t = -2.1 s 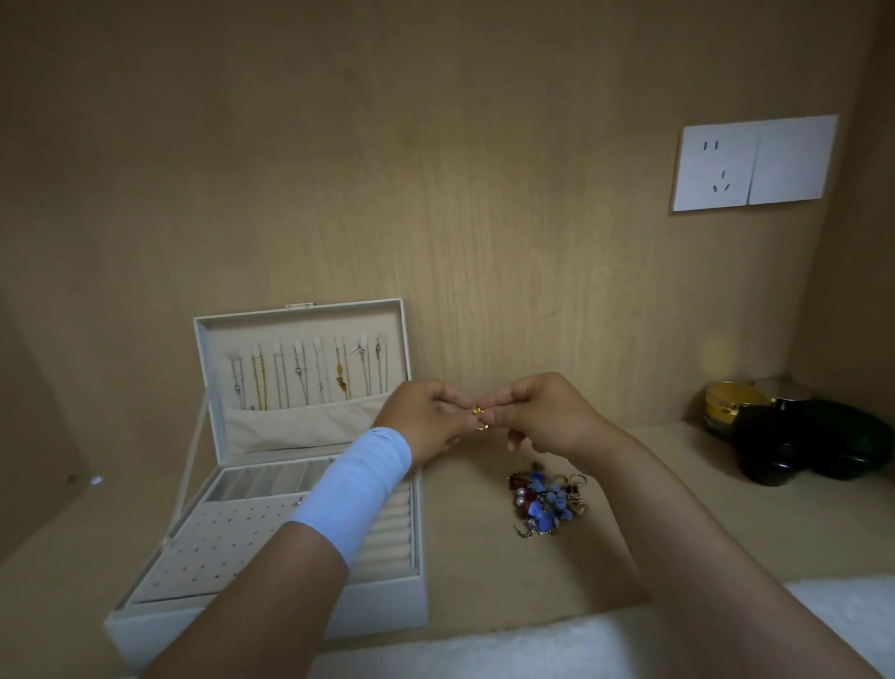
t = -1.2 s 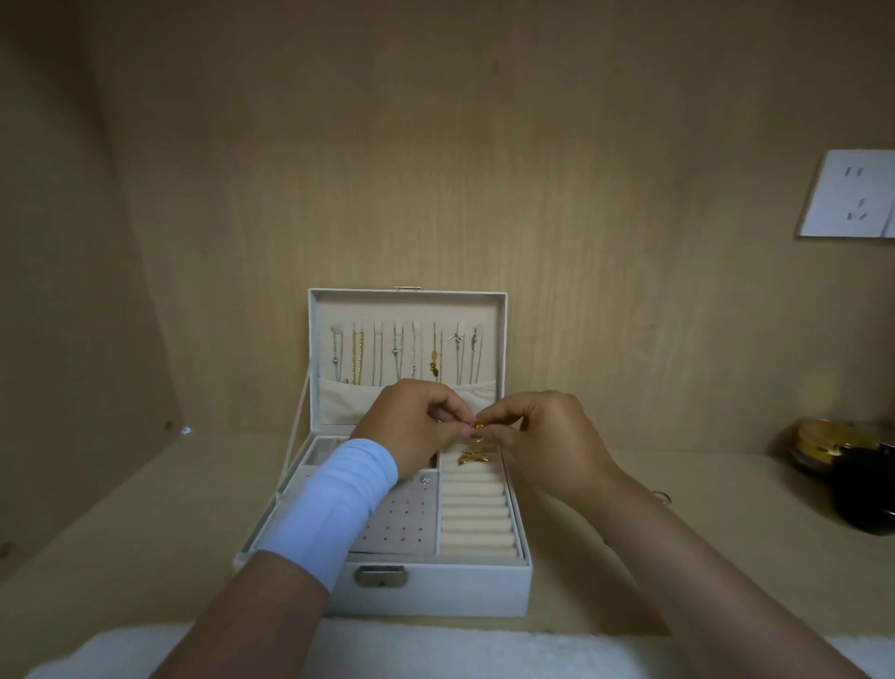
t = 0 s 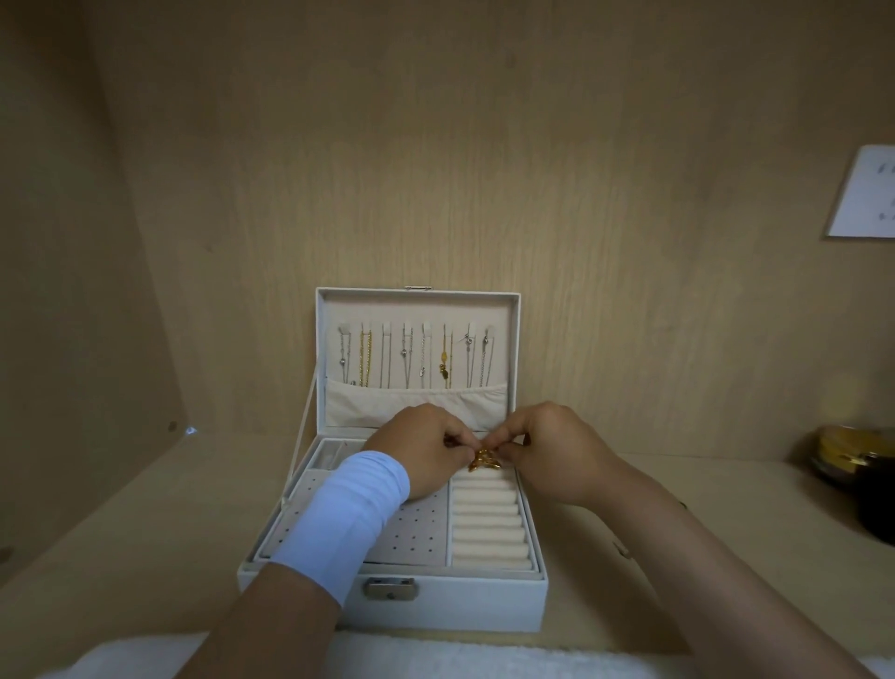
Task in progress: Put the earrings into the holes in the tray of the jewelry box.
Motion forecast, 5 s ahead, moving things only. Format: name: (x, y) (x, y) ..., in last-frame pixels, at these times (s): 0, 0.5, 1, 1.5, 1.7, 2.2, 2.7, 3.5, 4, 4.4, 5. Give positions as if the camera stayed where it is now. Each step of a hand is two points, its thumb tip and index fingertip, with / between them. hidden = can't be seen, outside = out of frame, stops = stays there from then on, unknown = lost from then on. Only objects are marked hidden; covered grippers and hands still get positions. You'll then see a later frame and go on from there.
gold stud earring: hidden hidden (633, 478) (622, 433) (596, 425) (490, 437) (408, 450) (395, 459) (345, 476) (338, 480) hidden
left hand: (474, 451)/(485, 452) (561, 432)/(572, 429) (627, 479)/(631, 480) (609, 432)/(616, 426) (584, 426)/(584, 421) (484, 436)/(480, 433) (401, 451)/(406, 450) (395, 460)/(396, 440) (333, 480)/(349, 475) (331, 479)/(350, 470) (357, 464)/(372, 463)
right hand: (498, 447)/(478, 448) (640, 445)/(622, 443) (636, 479)/(627, 479) (619, 425)/(614, 433) (590, 417)/(590, 417) (494, 444)/(485, 430) (414, 459)/(408, 450) (401, 465)/(395, 448) (362, 461)/(354, 463) (357, 475)/(356, 484) (483, 439)/(466, 445)

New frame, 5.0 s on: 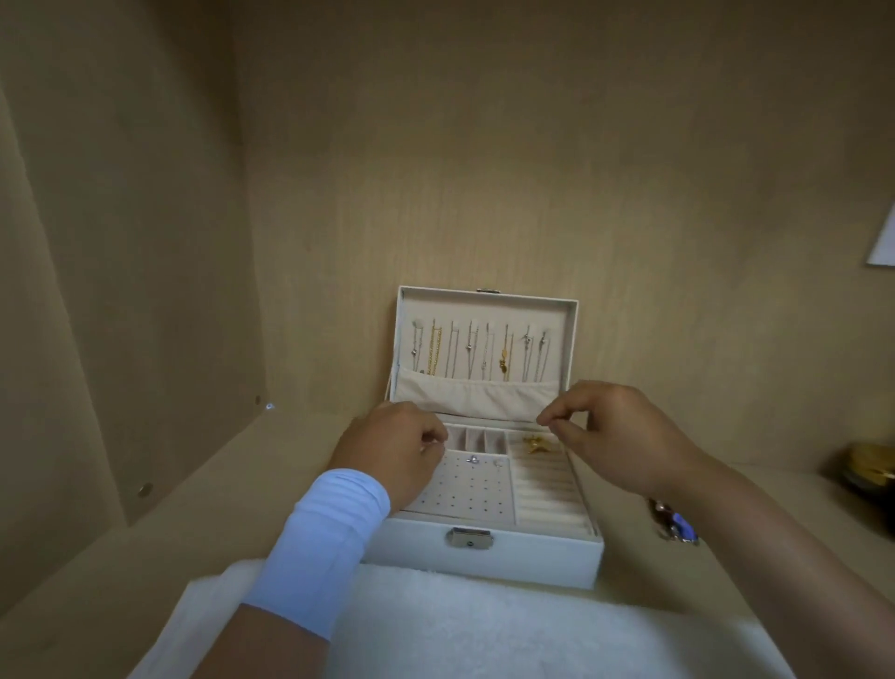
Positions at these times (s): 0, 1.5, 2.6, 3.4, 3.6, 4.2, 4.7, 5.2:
blue flower dangle earring: hidden (691, 541) (646, 446) (479, 433) (480, 439) (478, 441) (483, 442) (488, 442)
blue flower dangle earring: hidden (696, 500) (716, 473) (513, 426) (504, 436) (493, 443) (502, 443) (502, 443)
left hand: (441, 437)/(452, 437) (695, 541)/(690, 534) (645, 425)/(658, 442) (490, 422)/(484, 420) (484, 415)/(487, 416) (476, 426)/(483, 427) (513, 406)/(519, 404) (659, 472)/(666, 468)
right hand: (552, 423)/(536, 427) (704, 522)/(703, 519) (728, 457)/(714, 454) (511, 411)/(506, 415) (501, 423)/(499, 424) (499, 431)/(494, 444) (624, 419)/(610, 418) (681, 489)/(651, 471)

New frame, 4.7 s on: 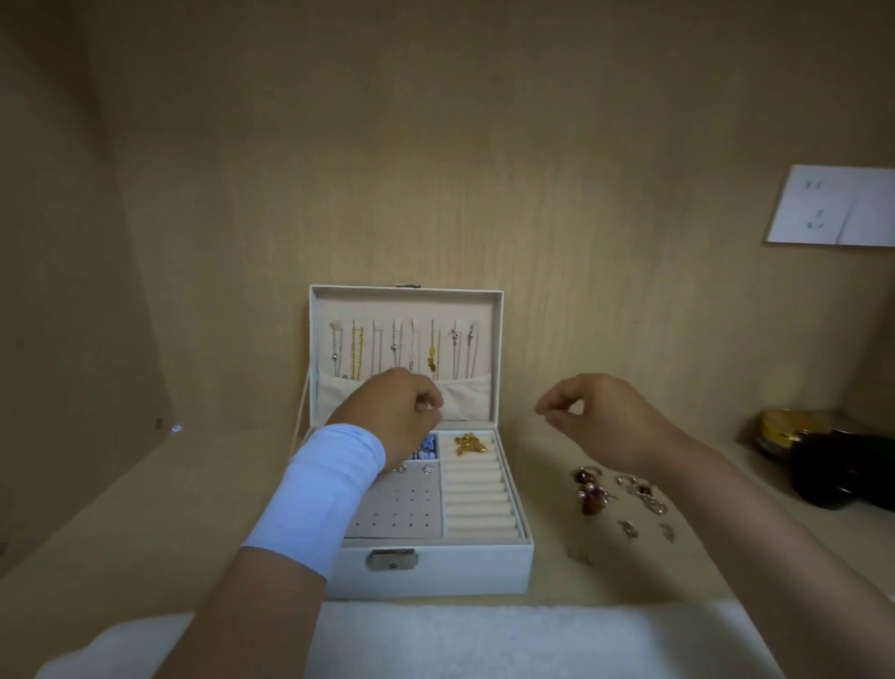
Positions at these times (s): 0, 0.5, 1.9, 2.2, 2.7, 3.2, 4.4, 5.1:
sparkly studded ring: hidden hidden (606, 459) (562, 447) (452, 452) (452, 481) (450, 480) (466, 445)
thin silver ring: hidden hidden (622, 484) (601, 456) (480, 458) (464, 459) (471, 466) (471, 466)
left hand: (435, 408)/(443, 404) (585, 460)/(592, 454) (612, 459)/(614, 458) (569, 437)/(568, 443) (453, 445)/(458, 451) (457, 474)/(462, 472) (450, 459)/(458, 457) (470, 441)/(463, 435)
right hand: (548, 410)/(535, 410) (609, 473)/(581, 458) (621, 476)/(624, 479) (599, 457)/(606, 454) (479, 457)/(484, 455) (468, 456)/(464, 456) (488, 449)/(469, 447) (471, 454)/(469, 442)

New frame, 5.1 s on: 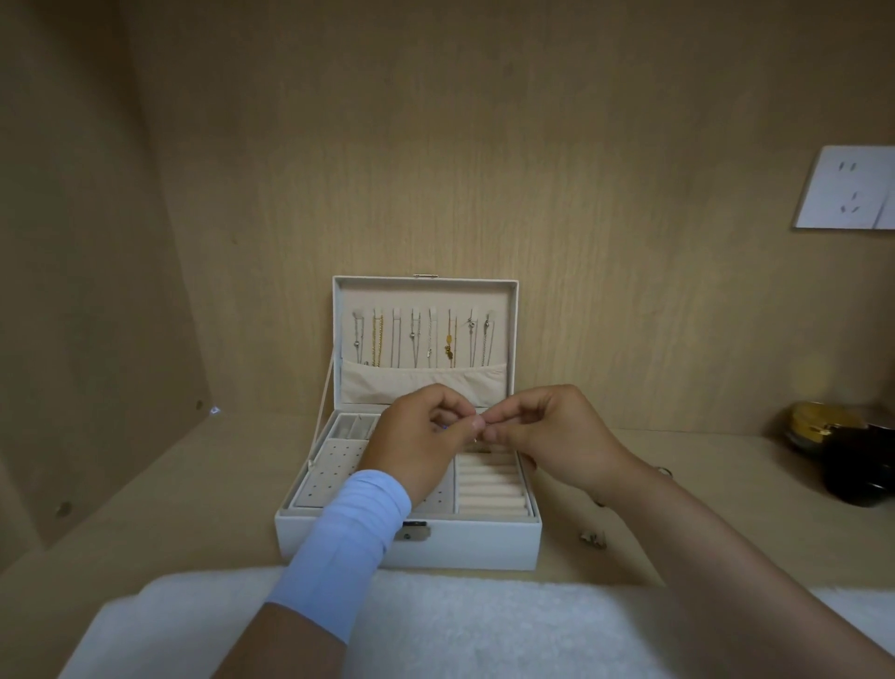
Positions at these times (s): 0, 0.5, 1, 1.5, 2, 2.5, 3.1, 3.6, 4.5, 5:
sparkly studded ring: (480, 428) (484, 453) (487, 461) (485, 465) stops
thin rose-gold ring: hidden hidden hidden hidden hidden (663, 479) (655, 440) (572, 407) (483, 468) (478, 477)
left hand: (482, 424)/(475, 417) (487, 447)/(486, 441) (486, 462)/(486, 455) (482, 463)/(489, 462) (602, 443)/(612, 439) (665, 465)/(671, 467) (656, 434)/(665, 432) (572, 397)/(572, 403) (483, 474)/(482, 464) (474, 474)/(484, 469)
right hand: (483, 436)/(482, 425) (479, 453)/(482, 445) (484, 461)/(492, 460) (494, 467)/(487, 471) (684, 449)/(657, 443) (679, 472)/(665, 468) (670, 433)/(663, 446) (590, 413)/(581, 396) (486, 472)/(477, 467) (480, 478)/(474, 472)

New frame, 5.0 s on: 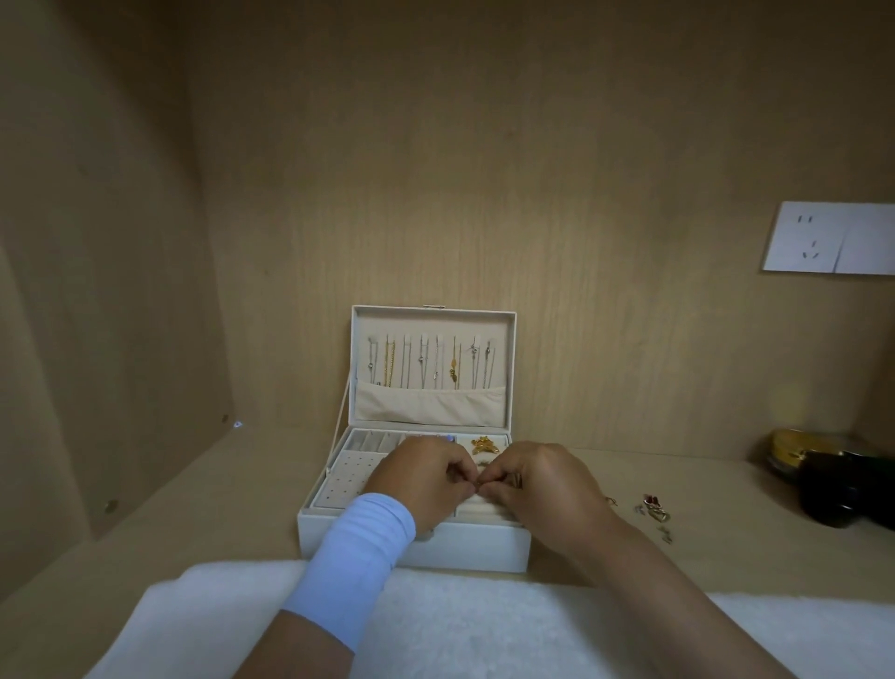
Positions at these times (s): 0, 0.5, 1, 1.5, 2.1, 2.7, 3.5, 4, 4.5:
gold openwork dangle earring: (653, 510) (653, 510) (653, 510) (653, 510) (653, 510) (648, 509) (523, 443) (408, 423) (399, 445)
small red-stone earring: (653, 500) (653, 500) (653, 500) (653, 500) (659, 482) (643, 480) (514, 433) (373, 420) (363, 427)
left hand: (474, 483)/(482, 479) (487, 482)/(483, 486) (571, 457)/(581, 454) (633, 477)/(644, 468) (665, 497)/(663, 487) (643, 479)/(648, 481) (511, 433)/(510, 431) (375, 424)/(379, 419) (362, 418)/(376, 420)
right hand: (478, 486)/(473, 482) (496, 477)/(483, 473) (661, 478)/(639, 469) (658, 498)/(643, 496) (662, 477)/(657, 489) (655, 514)/(654, 511) (532, 437)/(524, 422) (416, 412)/(412, 411) (395, 408)/(385, 406)

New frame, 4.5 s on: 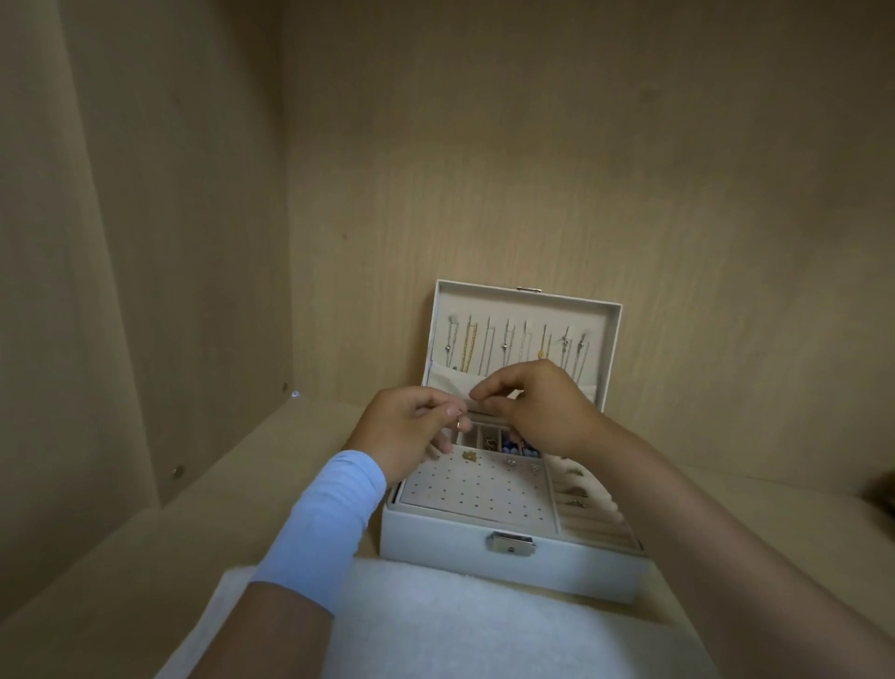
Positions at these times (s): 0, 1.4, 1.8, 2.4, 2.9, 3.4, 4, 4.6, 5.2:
small red-stone earring: (460, 420) (477, 408) (450, 404) (410, 456) (409, 460) (421, 432) (448, 410) (461, 412) (455, 414)
left hand: (451, 408)/(467, 411) (466, 402)/(478, 415) (442, 400)/(451, 416) (404, 449)/(414, 446) (406, 452)/(420, 451) (420, 427)/(431, 422) (438, 412)/(441, 401) (444, 407)/(457, 397) (443, 414)/(451, 411)
right hand: (485, 399)/(473, 396) (481, 408)/(475, 401) (446, 410)/(440, 381) (421, 449)/(412, 450) (420, 457)/(414, 456) (433, 425)/(426, 423) (444, 423)/(445, 407) (460, 414)/(449, 418) (450, 422)/(451, 409)

